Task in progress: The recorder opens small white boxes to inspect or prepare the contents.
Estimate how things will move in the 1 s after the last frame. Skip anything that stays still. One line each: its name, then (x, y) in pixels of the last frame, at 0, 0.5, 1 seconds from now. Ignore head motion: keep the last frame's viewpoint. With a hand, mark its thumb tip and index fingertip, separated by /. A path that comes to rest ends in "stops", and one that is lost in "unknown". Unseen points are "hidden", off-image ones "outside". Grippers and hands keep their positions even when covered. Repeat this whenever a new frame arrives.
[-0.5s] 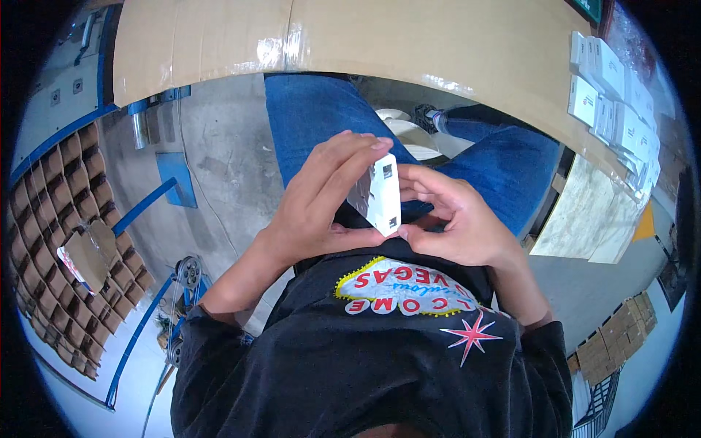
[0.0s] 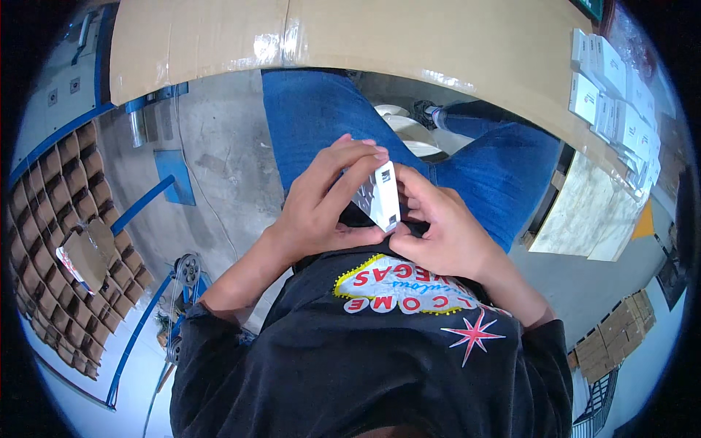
small white box: (380, 197) (386, 203) (369, 167)
left hand: (384, 228)/(384, 156) (381, 237)/(380, 152) (380, 191)/(368, 117)
right hand: (392, 232)/(378, 166) (420, 216)/(404, 170) (386, 218)/(387, 129)

